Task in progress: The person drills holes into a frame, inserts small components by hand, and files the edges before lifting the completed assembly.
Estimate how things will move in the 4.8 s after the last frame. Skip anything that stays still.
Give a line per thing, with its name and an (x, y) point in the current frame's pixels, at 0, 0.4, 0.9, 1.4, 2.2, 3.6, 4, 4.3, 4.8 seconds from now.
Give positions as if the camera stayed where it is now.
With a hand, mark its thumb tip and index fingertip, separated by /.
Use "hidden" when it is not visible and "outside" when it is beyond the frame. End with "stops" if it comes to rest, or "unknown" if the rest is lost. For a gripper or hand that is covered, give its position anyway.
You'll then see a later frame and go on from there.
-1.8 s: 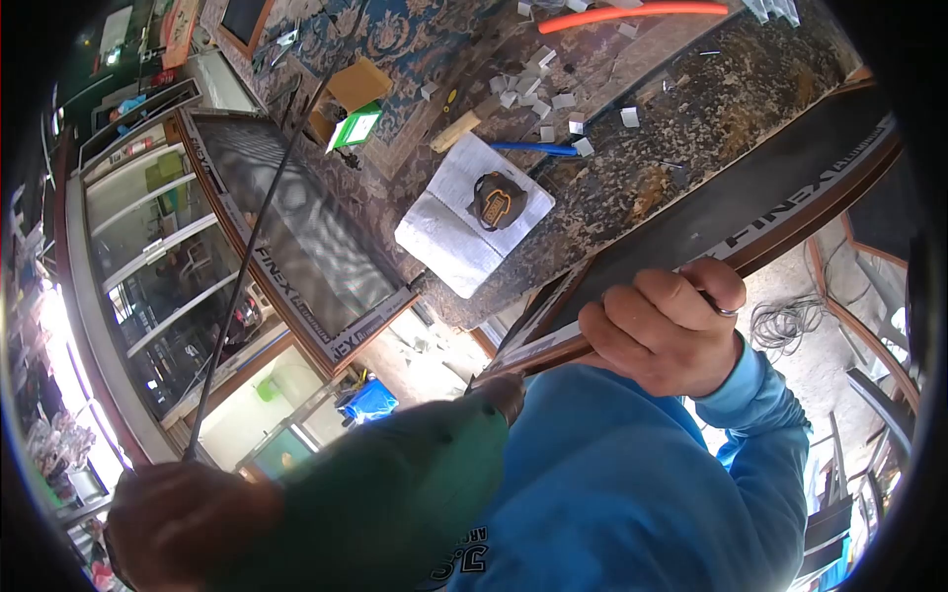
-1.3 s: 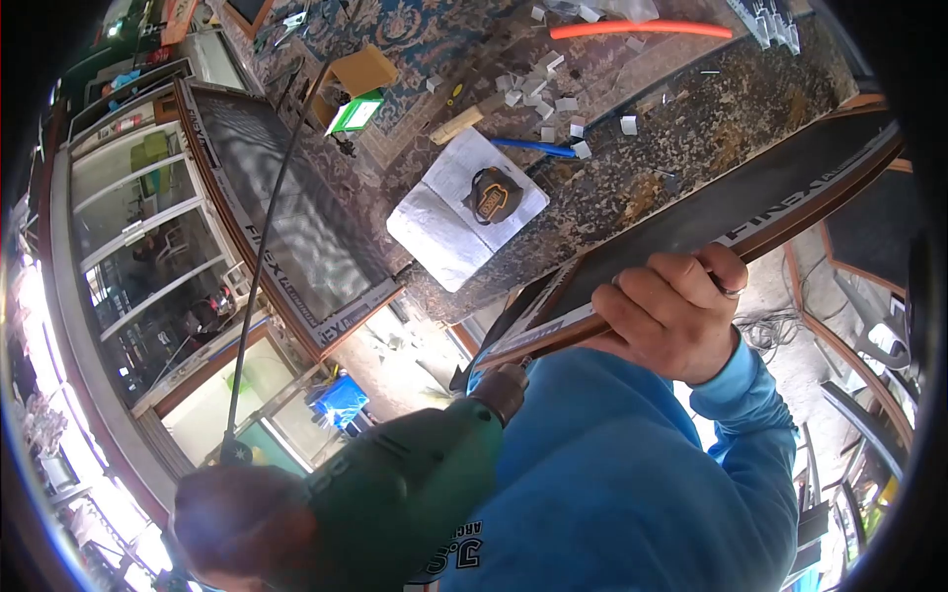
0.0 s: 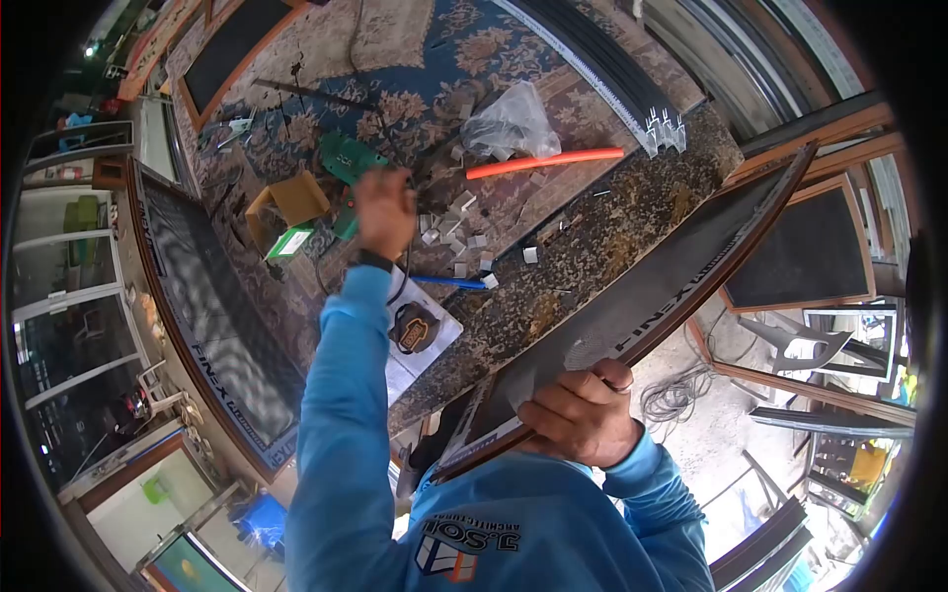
green electric drill: (353, 169) (357, 200) stops
brown-framed mesh screen panel: (637, 303) (603, 348) (580, 352) (584, 350) (592, 342) stops
left hand: (407, 193)/(406, 167) (497, 204)/(493, 200) (449, 481)/(447, 468) (466, 479)/(469, 470) (468, 496)/(464, 483) (470, 474)/(472, 456) (475, 474)/(476, 462) (474, 489)/(477, 474) (464, 456)/(464, 456)
right hand: (521, 437)/(526, 409) (519, 442)/(529, 403) (539, 419)/(537, 403) (542, 413)/(535, 403) (548, 420)/(533, 400) (536, 419)/(530, 402) (534, 418)/(527, 401) (541, 419)/(530, 398) (544, 416)/(533, 399)

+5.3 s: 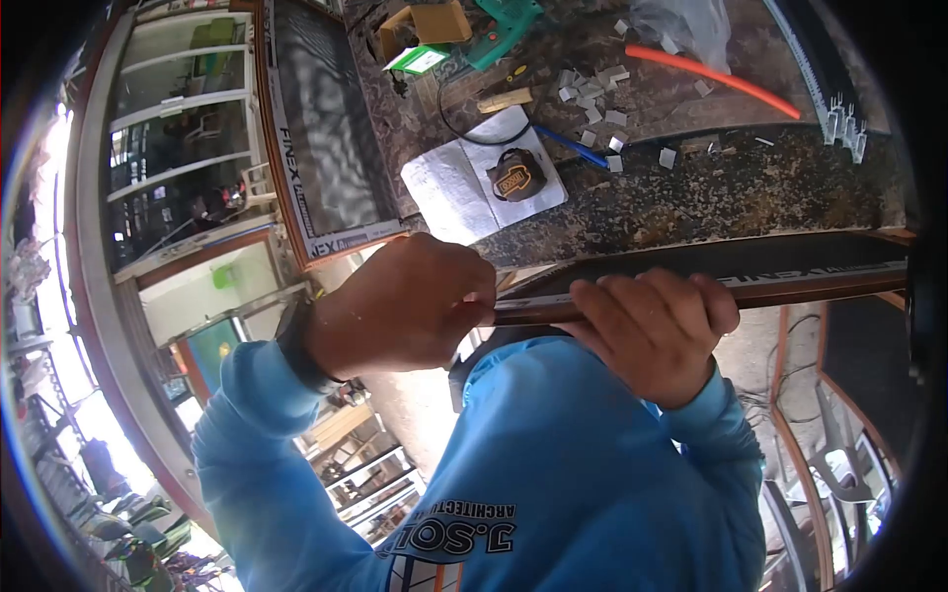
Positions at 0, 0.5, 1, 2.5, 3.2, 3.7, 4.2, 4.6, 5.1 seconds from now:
brown-framed mesh screen panel: (704, 274) (658, 298) (559, 282) (620, 401) (609, 413) (595, 412) (679, 370) (718, 325) (655, 497)
metal file with black and yellow handle: (504, 81) (504, 81) (504, 81) (474, 179) (372, 374) (379, 377) (352, 102) (423, 98) (475, 100)
left hand: (482, 312)/(486, 306) (468, 350)/(475, 341) (464, 337)/(467, 326) (155, 408)/(128, 341) outside/(282, 448) outside/(303, 466) (371, 107)/(374, 89) (476, 117)/(480, 102) (488, 308)/(499, 296)
right hand: (590, 313)/(587, 291) (575, 331)/(585, 299) (650, 105)/(654, 96) (482, 319)/(476, 306) (467, 331)/(461, 320) (464, 332)/(450, 314) (534, 344)/(536, 296) (667, 338)/(737, 284) (741, 584)/(812, 586)

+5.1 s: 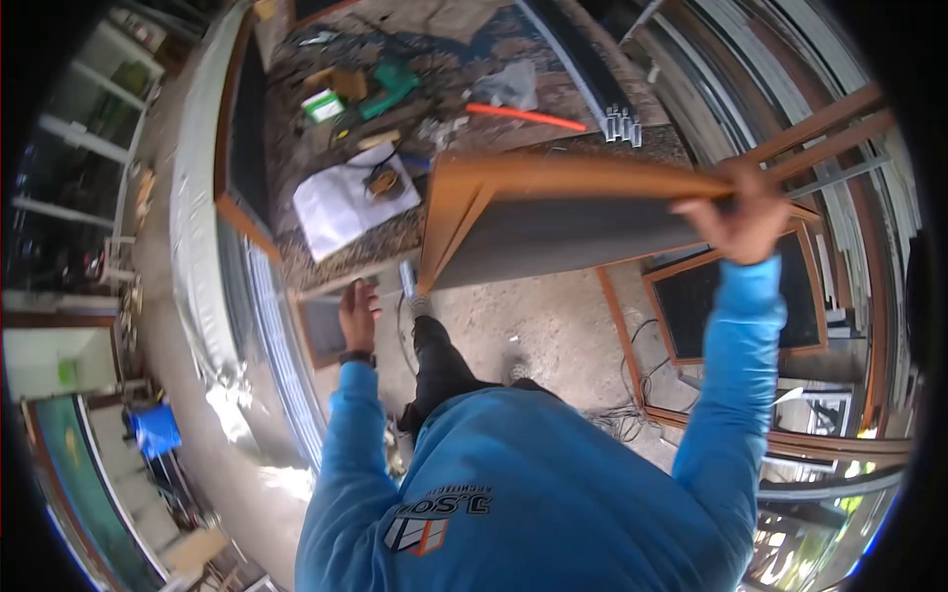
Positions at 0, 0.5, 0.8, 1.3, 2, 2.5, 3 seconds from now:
brown-framed mesh screen panel: (563, 225) (605, 321) (643, 442) (589, 305) (613, 283) (512, 218) (467, 149)

